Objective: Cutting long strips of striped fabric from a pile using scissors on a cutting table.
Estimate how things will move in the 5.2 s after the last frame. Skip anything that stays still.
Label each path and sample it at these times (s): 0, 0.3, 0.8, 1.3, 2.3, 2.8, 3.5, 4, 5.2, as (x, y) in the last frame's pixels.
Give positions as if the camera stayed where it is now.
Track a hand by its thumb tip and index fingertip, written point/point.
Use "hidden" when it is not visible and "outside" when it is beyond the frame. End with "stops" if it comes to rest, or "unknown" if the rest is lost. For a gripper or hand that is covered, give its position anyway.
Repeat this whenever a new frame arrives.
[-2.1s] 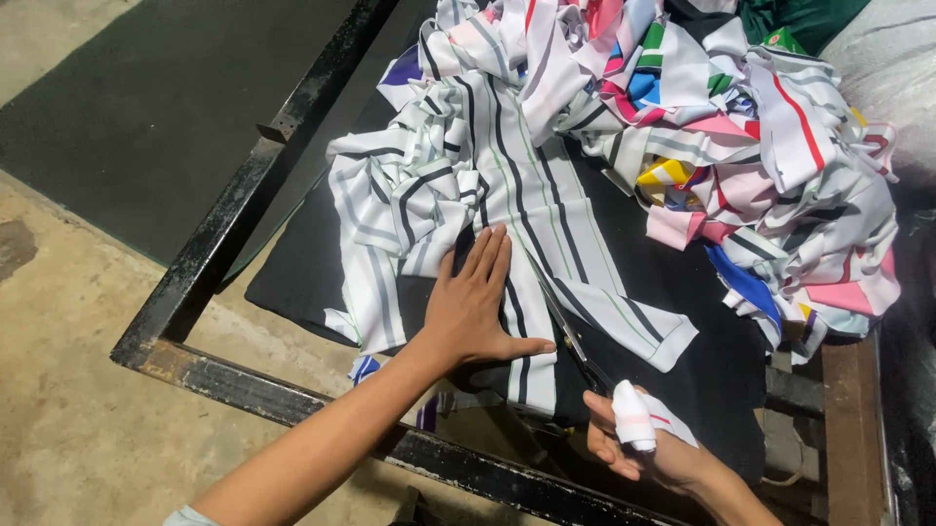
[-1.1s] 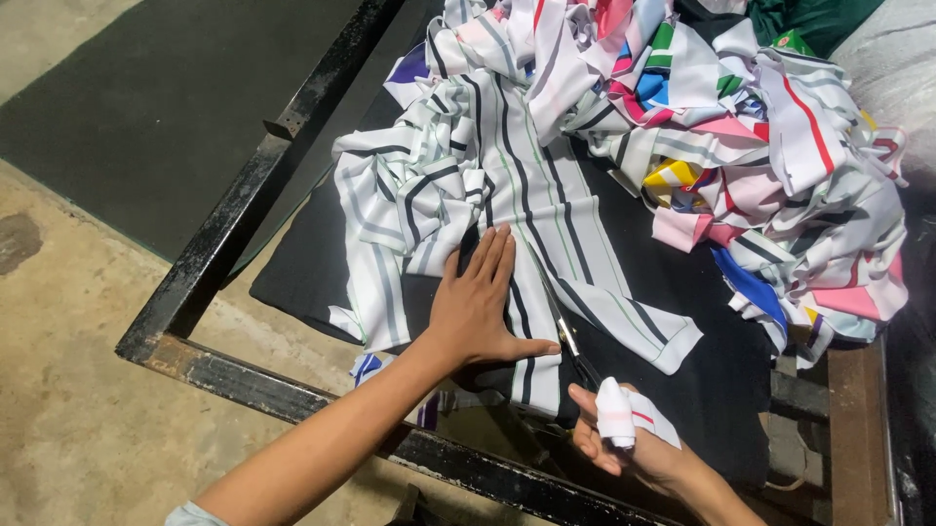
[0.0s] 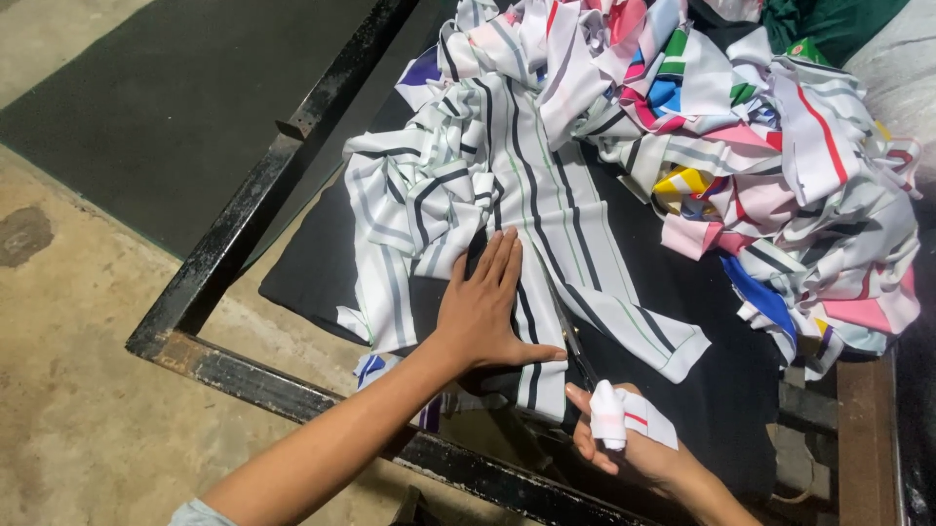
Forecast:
black-handled tailor scissors: (572, 342) (573, 341) (676, 313) (697, 323) (740, 317) (753, 317) (781, 325) (742, 319) (806, 340)
left hand: (562, 357)/(517, 239) (560, 355)/(519, 237) (558, 344)/(530, 238) (575, 331)/(579, 276) (537, 346)/(553, 326) (450, 225)/(468, 243) (548, 318)/(561, 272) (551, 311)/(559, 285) (557, 316)/(558, 307)
right hand: (566, 389)/(593, 440) (583, 397)/(603, 450) (673, 405)/(671, 422) (667, 382)/(667, 423) (676, 375)/(675, 389) (675, 380)/(678, 389) (698, 379)/(674, 361) (691, 379)/(666, 373) (750, 382)/(704, 366)

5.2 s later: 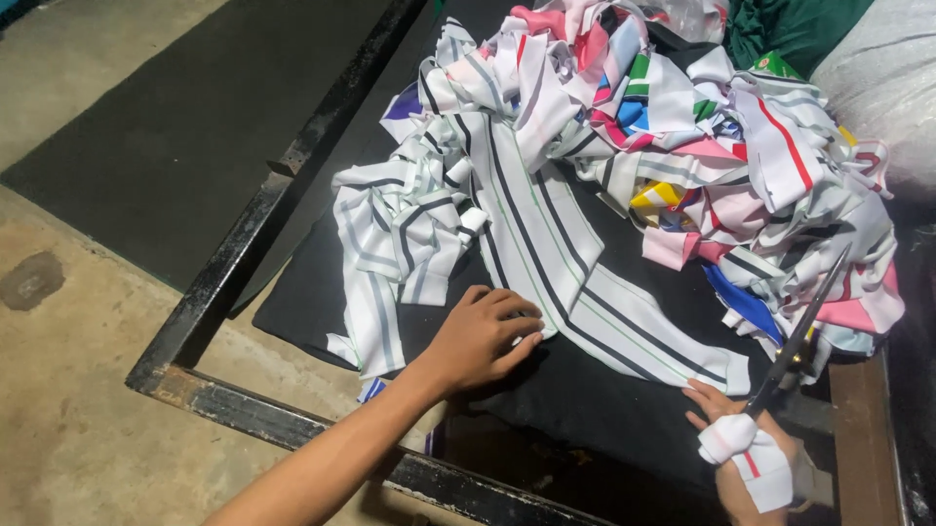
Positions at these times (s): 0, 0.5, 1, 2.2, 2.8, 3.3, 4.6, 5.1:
black-handled tailor scissors: (793, 348) (661, 395) (619, 431) (597, 396) (592, 385) (584, 383) (575, 367) (570, 361)
left hand: (538, 335)/(540, 327) (547, 351)/(544, 329) (541, 346)/(534, 341) (540, 352)/(542, 345) (540, 355)/(543, 348) (540, 358)/(544, 351) stops
right hand: (742, 393)/(695, 378) (699, 471)/(704, 514) (704, 475)/(677, 488) (615, 460)/outside (608, 444)/(634, 518) (596, 439)/(625, 511) (588, 425)/(624, 494) (583, 418)/(619, 480)

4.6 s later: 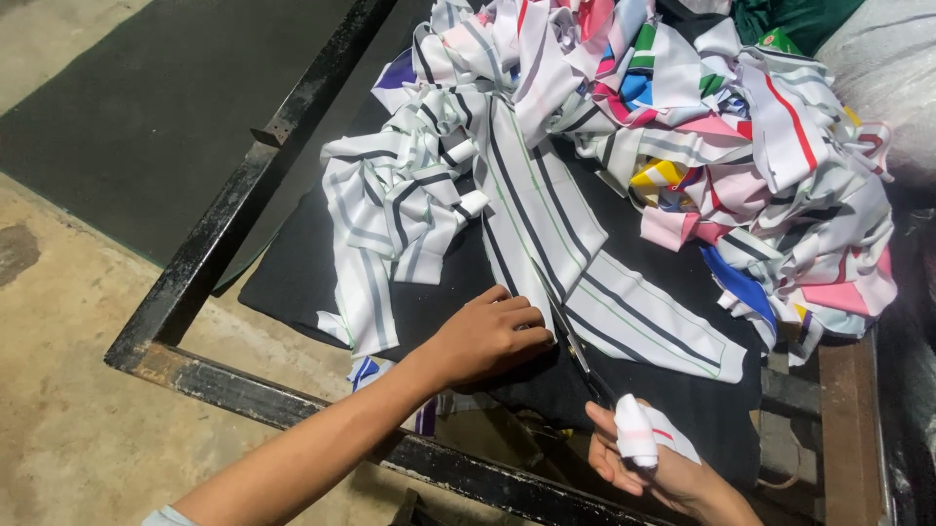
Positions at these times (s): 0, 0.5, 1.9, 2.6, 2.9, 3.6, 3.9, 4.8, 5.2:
black-handled tailor scissors: (575, 348) (570, 342) (567, 329) (607, 366) (703, 330) (770, 314) (757, 315) (826, 323) (700, 287)
left hand: (541, 343)/(543, 336) (541, 343)/(542, 339) (540, 346)/(544, 340) (488, 264)/(491, 262) (519, 283)/(490, 263) (440, 233)/(448, 229) (478, 250)/(481, 233) (531, 315)/(520, 260) (516, 369)/(511, 310)
right hand: (586, 405)/(621, 473) (581, 399)/(617, 459) (569, 379)/(607, 437) (658, 422)/(672, 480) (712, 414)/(714, 437) (689, 376)/(692, 388) (697, 365)/(695, 370) (724, 382)/(723, 390) (670, 341)/(642, 331)

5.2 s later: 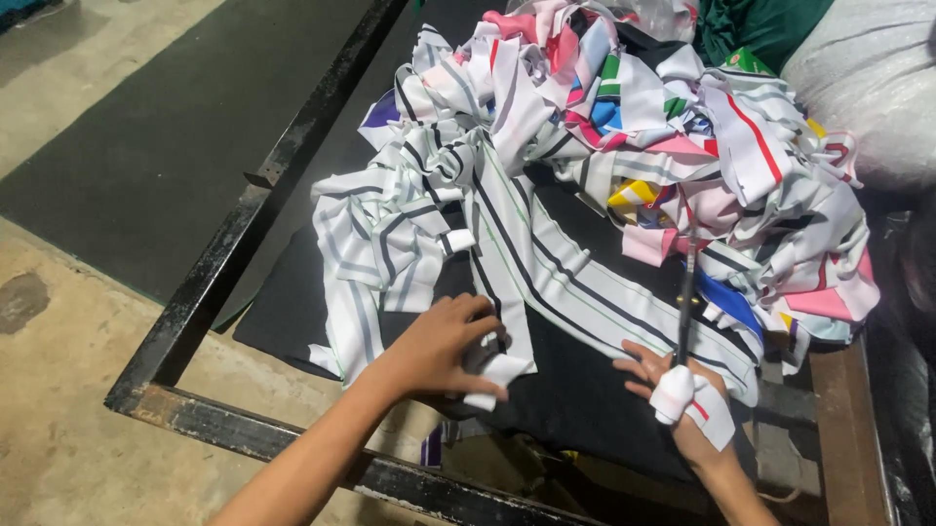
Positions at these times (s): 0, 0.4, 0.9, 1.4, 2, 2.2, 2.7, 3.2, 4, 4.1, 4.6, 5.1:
black-handled tailor scissors: (686, 304) (728, 314) (740, 317) (745, 317) (742, 314) (741, 318) (727, 359) (602, 429) (603, 431) (601, 428) (580, 406) (573, 400)
white fabric with black and green stripes: (551, 272) (541, 271) (538, 274) (535, 275) stops
left hand: (505, 393)/(499, 334) (423, 264)/(434, 243) (489, 318)/(495, 291) (511, 330)/(522, 320) (518, 337)/(520, 322) (505, 330)/(516, 308) (525, 344)/(506, 275) (516, 338)/(498, 272) stops
right hand: (660, 359)/(634, 349) (672, 373)/(669, 380) (694, 366)/(658, 359) (688, 360)/(651, 355) (686, 365)/(652, 355) (695, 370)/(694, 390) (780, 445)/(737, 463) (661, 494)/(673, 518) (629, 496)/(652, 511) (626, 495)/(630, 509) (588, 472)/(645, 484) (581, 459)/(630, 477)

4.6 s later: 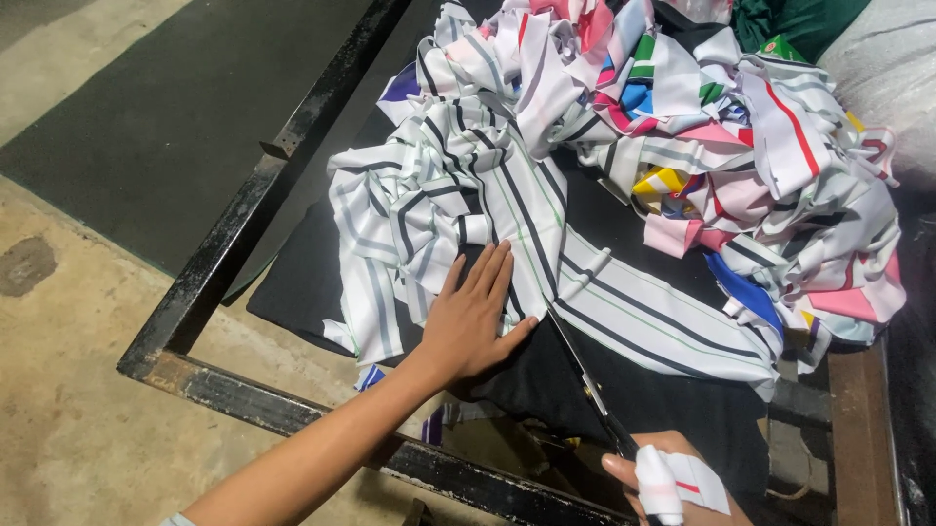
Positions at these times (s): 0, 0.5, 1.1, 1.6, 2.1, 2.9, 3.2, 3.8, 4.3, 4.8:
black-handled tailor scissors: (594, 392) (586, 385) (586, 384) (588, 389) (587, 389) (580, 383) (583, 387) (575, 374) stops
right hand: (600, 457)/(658, 471) (593, 444)/(642, 463) (590, 454)/(645, 465) (587, 455)/(638, 489) (585, 452)/(638, 484) (572, 450)/(630, 486) (575, 455)/(619, 488) (564, 438)/(617, 472) (553, 443)/(608, 458) (552, 438)/(607, 455)

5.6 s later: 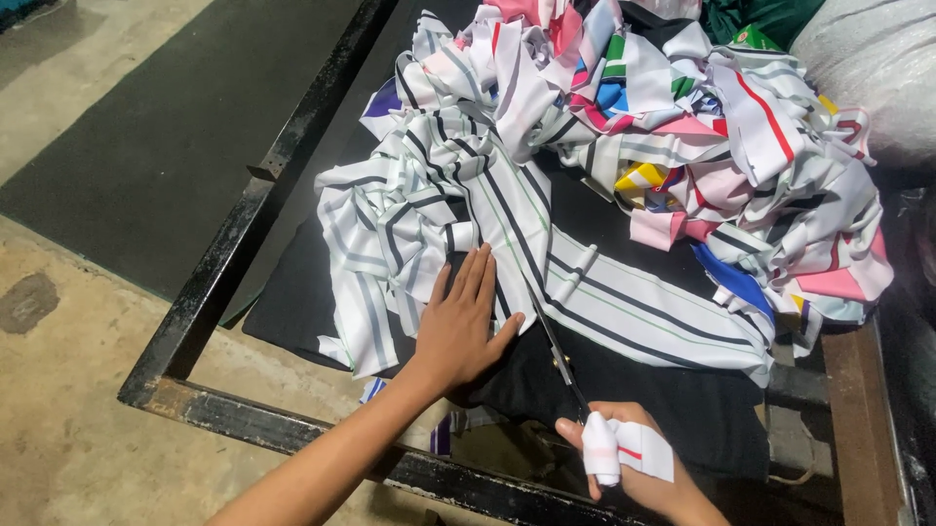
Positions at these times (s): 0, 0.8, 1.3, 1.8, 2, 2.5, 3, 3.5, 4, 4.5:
black-handled tailor scissors: (562, 364) (557, 362) (565, 364) (557, 351) (554, 350) (551, 347) (550, 343) (549, 340) (546, 333) (548, 330)
right hand: (555, 429)/(610, 453) (542, 423)/(586, 461) (601, 413)/(613, 457) (572, 404)/(581, 435) (557, 400)/(590, 436) (551, 406)/(590, 432) (555, 398)/(591, 429) (549, 394)/(585, 431) (548, 384)/(578, 415) (544, 380)/(587, 408)

